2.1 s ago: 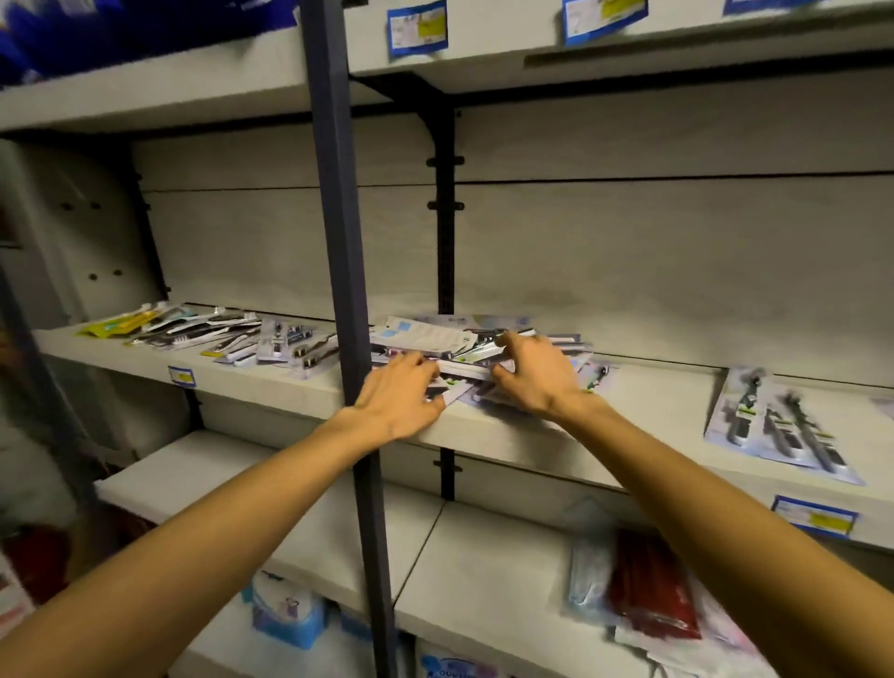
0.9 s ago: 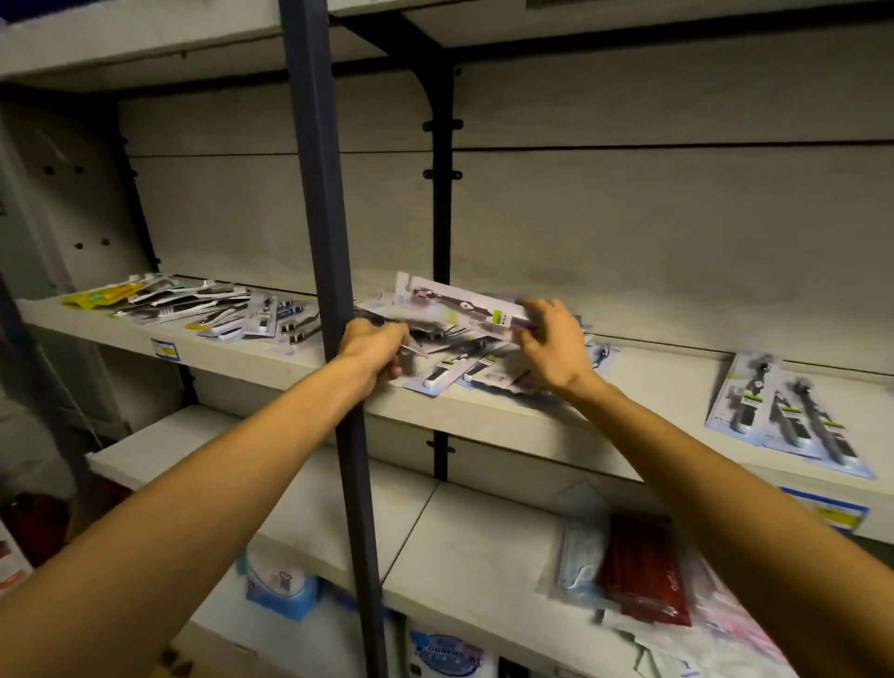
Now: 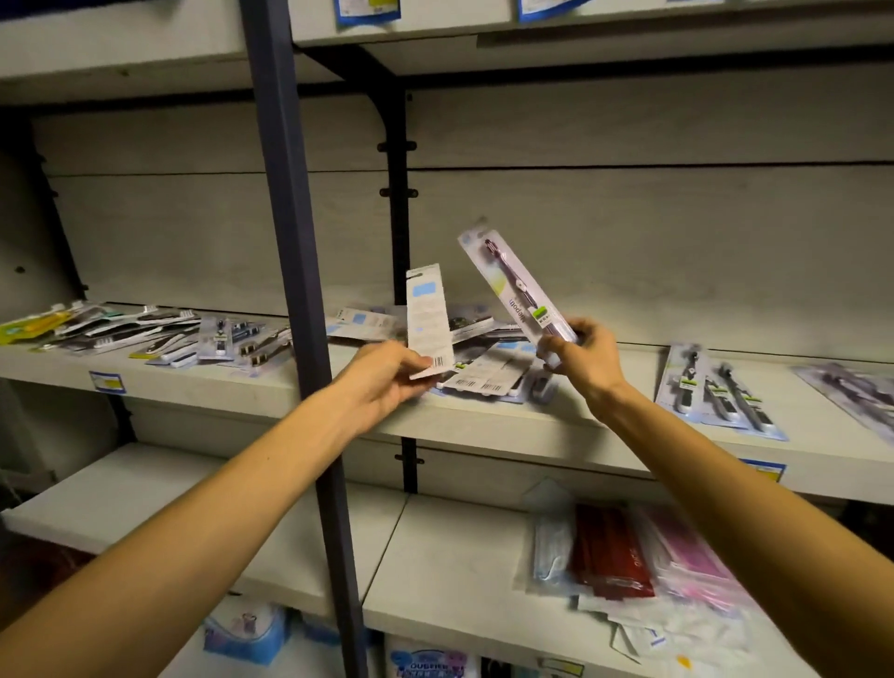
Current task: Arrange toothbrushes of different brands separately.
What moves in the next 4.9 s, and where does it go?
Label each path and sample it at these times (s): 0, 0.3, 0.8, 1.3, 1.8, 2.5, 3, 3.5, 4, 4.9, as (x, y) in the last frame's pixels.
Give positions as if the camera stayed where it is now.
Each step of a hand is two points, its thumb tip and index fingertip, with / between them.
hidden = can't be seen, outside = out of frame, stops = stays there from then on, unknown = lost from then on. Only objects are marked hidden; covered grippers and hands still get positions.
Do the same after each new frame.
purple toothbrush pack: (518, 289) (589, 309) (696, 321) (855, 330) outside outside stops
dark green toothbrush pack: (429, 320) (478, 332) (570, 349) (714, 360) (802, 390) (691, 381) stops
black and white toothbrush pack: hidden hidden hidden hidden hidden hidden hidden (520, 366) (511, 361) (554, 356)
dark blue toothbrush pack: hidden hidden hidden hidden hidden hidden hidden hidden (560, 371) (617, 363)
left hand: (428, 370)/(435, 347) (502, 337)/(495, 354) (580, 360)/(586, 371) (751, 363)/(740, 356) (847, 398)/(828, 377) (729, 391)/(696, 376) (663, 368)/(623, 364) (497, 377)/(473, 362) (512, 378)/(502, 372) (515, 367)/(513, 350)
right hand: (546, 344)/(552, 327) (606, 362)/(619, 350) (709, 385)/(723, 375) outside outside (802, 405)/(789, 390) (740, 379)/(730, 363) (565, 376)/(574, 357) (540, 383)/(557, 382) (620, 366)/(637, 383)

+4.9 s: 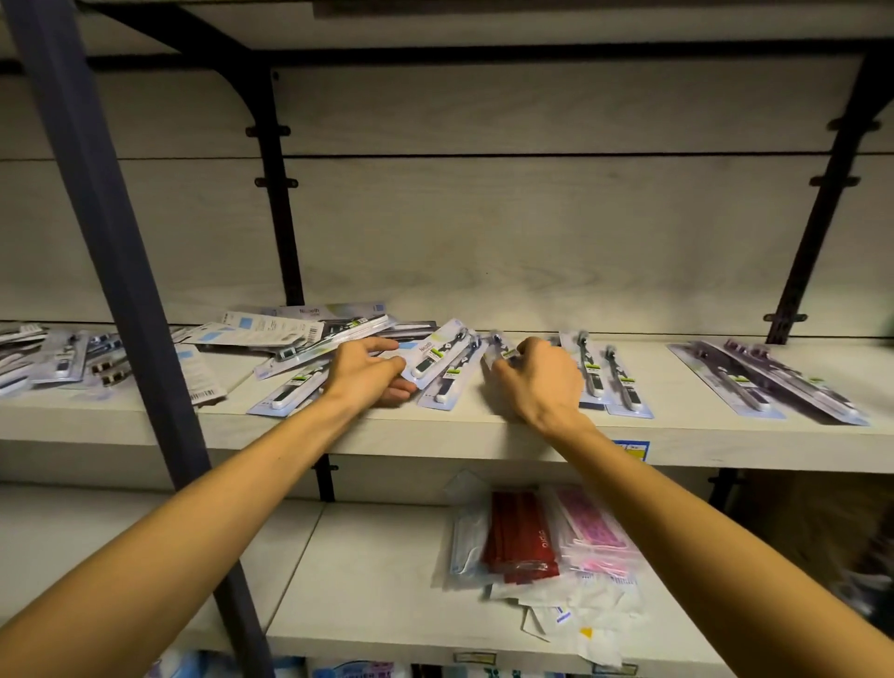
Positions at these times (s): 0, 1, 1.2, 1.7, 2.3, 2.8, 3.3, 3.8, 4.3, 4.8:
black and white toothbrush pack: (434, 352) (538, 362) (546, 363) (544, 366) stops
dark blue toothbrush pack: (500, 355) (653, 335) (649, 338) (520, 311) (54, 354) (53, 328) (32, 347) (39, 353) stops
left hand: (400, 366)/(400, 348) (537, 383)/(526, 374) (552, 384)/(545, 382) (356, 421)/(360, 376) outside outside (6, 352)/(24, 343) (4, 354)/(19, 335) outside (185, 442)/(213, 418)
right hand: (503, 358)/(520, 374) (669, 354)/(681, 334) (664, 359)/(677, 338) (532, 379)/(533, 358) (61, 444)/(93, 378) (39, 359)/(68, 345) (35, 347)/(51, 362) (44, 334)/(60, 337) (8, 413)/(45, 386) (299, 397)/(306, 378)

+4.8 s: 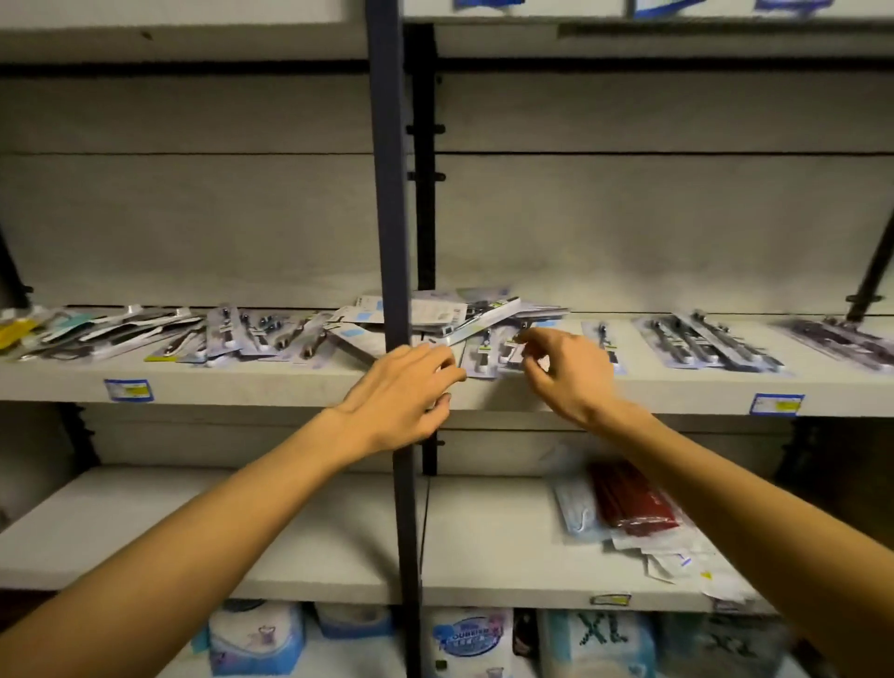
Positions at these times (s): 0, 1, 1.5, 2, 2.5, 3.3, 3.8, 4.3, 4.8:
brown toothbrush pack: hidden (553, 303) (585, 271) (606, 298) (695, 355) (776, 351) (754, 351) (762, 348) (701, 343)
green toothbrush pack: (481, 355) (485, 338) (496, 320) (516, 319) (614, 329) (724, 317) (694, 335) (684, 338) (684, 338)
left hand: (447, 396)/(458, 377) (490, 357)/(476, 332) (496, 333)/(489, 321) (521, 329)/(502, 305) (624, 349)/(612, 340) (735, 331)/(703, 299) (692, 319)/(681, 334) (675, 313)/(650, 314) (589, 357)/(567, 339)
right hand: (527, 358)/(518, 345) (581, 302)/(570, 305) (603, 265)/(595, 265) (633, 271)/(620, 274) (713, 319)/(702, 320) (799, 313)/(779, 314) (771, 313)/(758, 317) (779, 315)/(762, 316) (726, 309)/(712, 313)

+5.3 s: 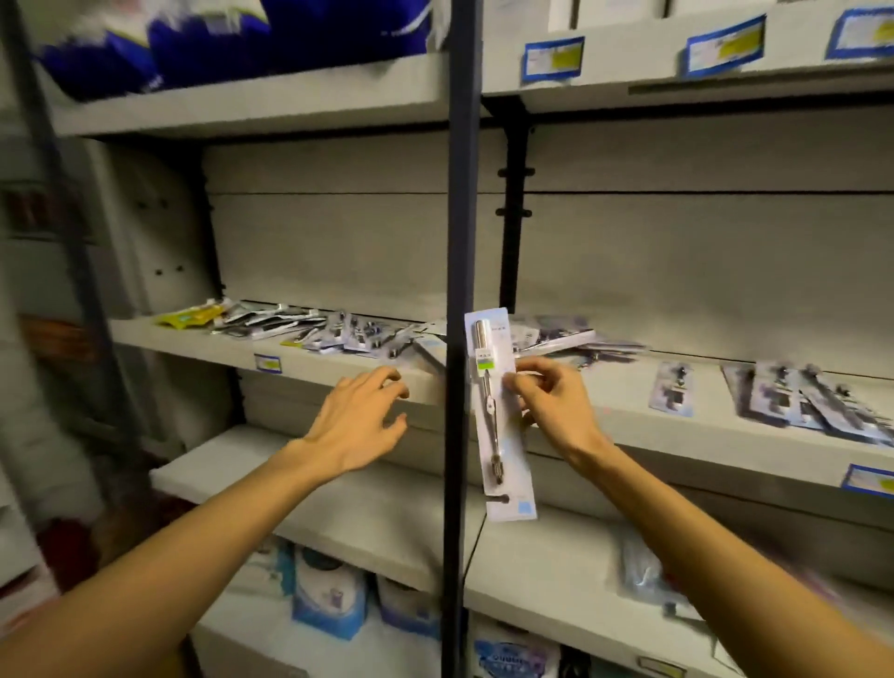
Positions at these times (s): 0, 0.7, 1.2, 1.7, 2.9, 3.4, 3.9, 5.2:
brown toothbrush pack: (499, 414) (377, 343) (398, 338) (396, 337) (396, 337) hidden hidden hidden
green toothbrush pack: (556, 343) (556, 343) (556, 343) (556, 343) (556, 343) (561, 344) (559, 319) (593, 322)
dark blue toothbrush pack: hidden hidden hidden hidden (608, 339) (606, 339) (594, 335) (721, 311)
left hand: (405, 417)/(405, 395) (320, 343)/(330, 334) (371, 352)/(377, 341) (361, 360)/(367, 341) (549, 389)/(552, 375) (538, 357)/(534, 334) (529, 329)/(529, 332) (594, 336)/(603, 334)
right hand: (510, 378)/(503, 373) (386, 323)/(382, 328) (412, 306)/(418, 305) (390, 328)/(389, 317) (590, 378)/(589, 367) (618, 352)/(620, 334) (622, 335)/(625, 337) (739, 335)/(735, 341)

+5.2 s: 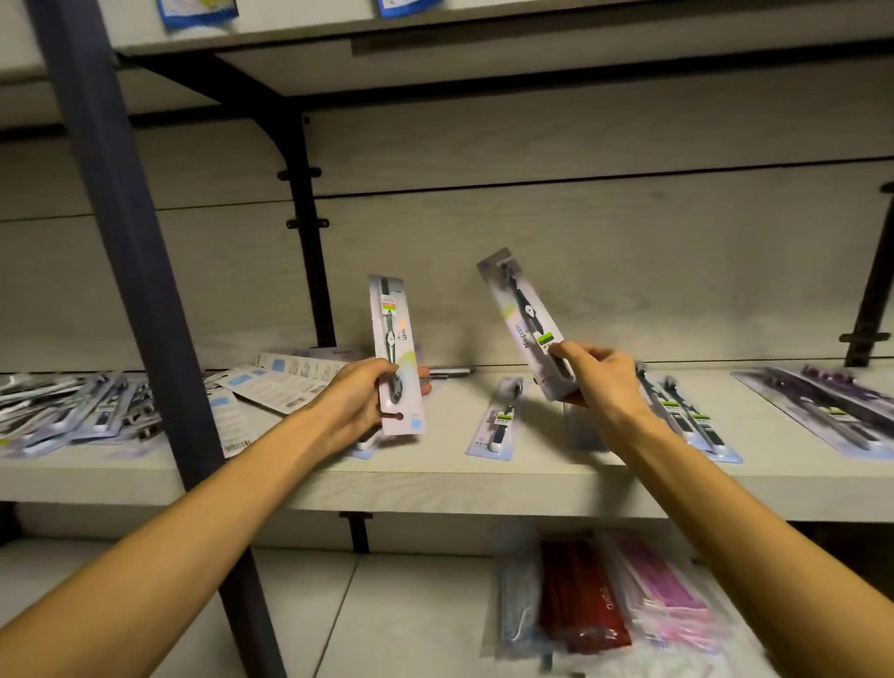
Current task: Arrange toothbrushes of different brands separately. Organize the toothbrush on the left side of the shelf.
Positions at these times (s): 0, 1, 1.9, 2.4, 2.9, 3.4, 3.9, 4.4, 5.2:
green toothbrush pack: (395, 354) (592, 413) stops
dark blue toothbrush pack: (528, 323) (653, 388) (553, 329) (433, 334) (156, 390) (59, 388) (59, 395) (77, 400) (83, 398)
left hand: (395, 371)/(411, 366) (583, 405)/(588, 395) (451, 416)/(446, 399) (298, 448)/(310, 425) (26, 512)/(46, 502) outside (27, 416)/(47, 385) (43, 398)/(66, 388) outside
right hand: (552, 348)/(549, 356) (697, 388)/(692, 381) (596, 377)/(602, 351) (450, 405)/(455, 367) (141, 501)/(149, 452) (31, 440)/(66, 400) (34, 397)/(67, 388) (56, 394)/(71, 411) (24, 413)/(65, 370)

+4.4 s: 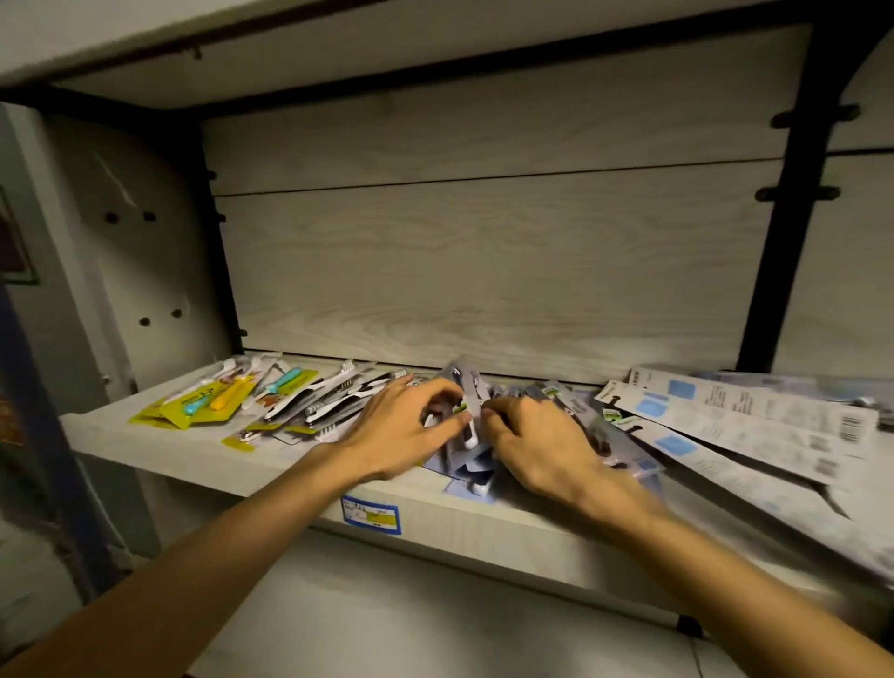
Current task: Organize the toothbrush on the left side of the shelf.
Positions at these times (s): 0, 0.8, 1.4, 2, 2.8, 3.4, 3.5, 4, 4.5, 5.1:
small brown toothbrush pack: (754, 407) (754, 407) (754, 407) (754, 407) (754, 403) (785, 402) (812, 396) outside outside outside
left hand: (467, 413)/(464, 397) (445, 449)/(440, 403) outside outside (879, 436)/(819, 392) (866, 418)/(833, 403) (861, 406)/(817, 394) outside outside outside
right hand: (486, 410)/(487, 432) (538, 452)/(550, 388) outside outside outside outside outside outside outside outside

